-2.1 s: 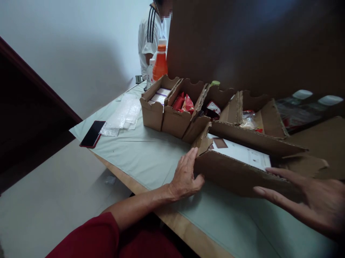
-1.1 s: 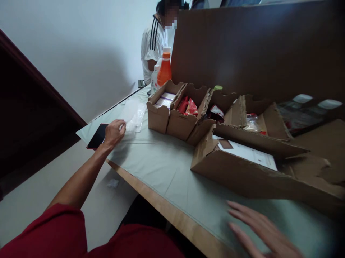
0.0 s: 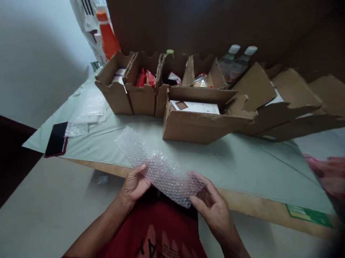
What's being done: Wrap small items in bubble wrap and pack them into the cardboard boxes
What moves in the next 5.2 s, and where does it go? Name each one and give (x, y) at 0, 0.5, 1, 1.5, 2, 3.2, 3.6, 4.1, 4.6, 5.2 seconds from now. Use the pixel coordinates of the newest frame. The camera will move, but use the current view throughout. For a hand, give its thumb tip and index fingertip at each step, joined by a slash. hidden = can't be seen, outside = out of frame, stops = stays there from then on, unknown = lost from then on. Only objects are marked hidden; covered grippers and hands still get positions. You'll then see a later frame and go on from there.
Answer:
long bubble wrap strip: (159, 169) (166, 171) (185, 158) (189, 158) (183, 158) (149, 155) (148, 143) (149, 142) (149, 148) (149, 154)
left hand: (148, 164)/(151, 159) (147, 169)/(149, 160) (143, 150)/(137, 139) (154, 154)/(158, 154) (145, 152)/(144, 146) (131, 184)/(142, 162) (140, 156)/(138, 141) (140, 154)/(139, 137) (142, 169)/(144, 154) (139, 167)/(143, 156)
right hand: (187, 198)/(185, 178) (194, 184)/(191, 177) (226, 169)/(231, 164) (171, 164)/(165, 158) (223, 162)/(222, 154) (164, 175)/(155, 174) (163, 167)/(160, 156) (158, 165)/(149, 155) (154, 165)/(147, 164) (155, 166)/(149, 161)

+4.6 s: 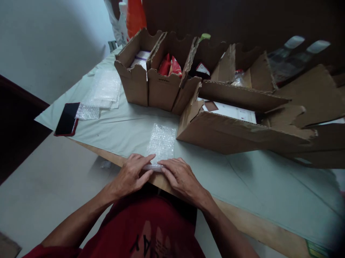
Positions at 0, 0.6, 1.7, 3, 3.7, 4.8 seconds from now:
cardboard box with white carton: (235, 122) (235, 122) (235, 122) hidden (195, 146) (247, 174)
long bubble wrap strip: (161, 148) (160, 154) (166, 181) (246, 190) stops
left hand: (150, 168)/(156, 153) (147, 166)/(153, 155) (166, 189)/(172, 176) (173, 158)/(176, 157) (166, 162)/(158, 140) (212, 196)/(209, 164)
right hand: (164, 167)/(156, 164) (164, 168)/(159, 161) (180, 185)/(177, 176) unknown

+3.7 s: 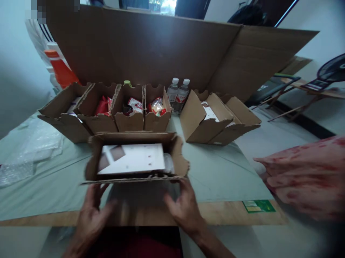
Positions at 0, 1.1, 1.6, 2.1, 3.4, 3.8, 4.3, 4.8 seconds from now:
cardboard box with white carton: (136, 163) (181, 169) (201, 155) (198, 141) (198, 160) (200, 156) (193, 136) (190, 118)
left hand: (113, 189)/(102, 171) (164, 202)/(156, 172) (179, 193)/(173, 161) (172, 174)/(173, 158) (162, 128)/(169, 109) (151, 116)/(156, 110) (167, 165)/(168, 153) (172, 145)/(169, 134)
right hand: (162, 183)/(164, 171) (202, 191)/(199, 186) (205, 184)/(205, 185) (201, 171)/(202, 174) (206, 196)/(205, 197) (207, 192)/(205, 191) (199, 162)/(198, 161) (192, 151)/(190, 143)

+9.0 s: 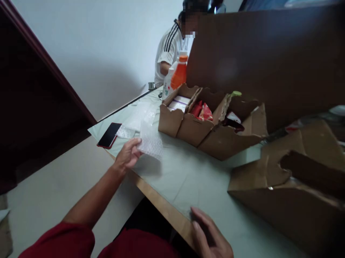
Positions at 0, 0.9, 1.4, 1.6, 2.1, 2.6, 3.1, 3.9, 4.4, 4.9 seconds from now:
wide bubble wrap sheet: (150, 140) (209, 200) (193, 214) (191, 212) (195, 217) (200, 208) (195, 205) (196, 208) (203, 203) (206, 197)
left hand: (143, 137)/(142, 141) (169, 204)/(167, 197) (182, 204)/(189, 197) (181, 205)/(188, 195) (175, 216)/(186, 196) (178, 189)/(181, 180) (174, 185)/(172, 181) (170, 213)/(193, 211) (188, 218)/(199, 219) (194, 204)/(199, 198)
right hand: (194, 222)/(190, 209) (229, 246)/(217, 243) (205, 224)/(201, 207) (215, 233)/(214, 217) outside (233, 233)/(228, 227) (226, 215)/(225, 211) (205, 244)/(196, 231) (221, 245)/(208, 233) (211, 230)/(199, 215)

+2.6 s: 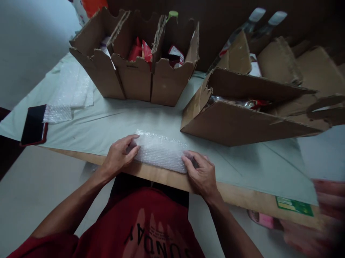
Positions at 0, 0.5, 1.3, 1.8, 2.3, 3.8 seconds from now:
wide bubble wrap sheet: (161, 152) (159, 151) (159, 153) (162, 147) (165, 141) (180, 173)
left hand: (137, 146)/(139, 137) (136, 144)/(134, 142) (134, 168)/(151, 157) (150, 164)/(158, 160) (153, 151)/(157, 145) (178, 178)/(183, 170)
right hand: (184, 156)/(182, 154) (181, 146)/(181, 144) (165, 174)/(160, 169) (175, 169)/(168, 165) (170, 162)/(160, 157) (185, 183)/(184, 166)

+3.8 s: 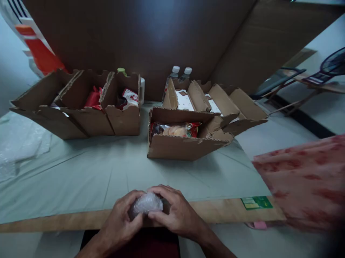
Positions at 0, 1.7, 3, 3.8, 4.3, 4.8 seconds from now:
cardboard box with yellow and red snack bag: (182, 137) (182, 137) (156, 171) (178, 153) (166, 139) (158, 111)
wide bubble wrap sheet: (147, 204) (203, 144) (176, 175) stops
left hand: (143, 212)/(148, 201) (163, 144)/(171, 141) (123, 183)/(115, 161) (169, 198)/(152, 154) (153, 172)/(148, 148) (142, 139)/(140, 129)
right hand: (149, 216)/(146, 196) (201, 141)/(202, 132) (182, 211)/(189, 190) (184, 180)/(184, 177) (176, 166)/(176, 165) (170, 152)/(168, 144)

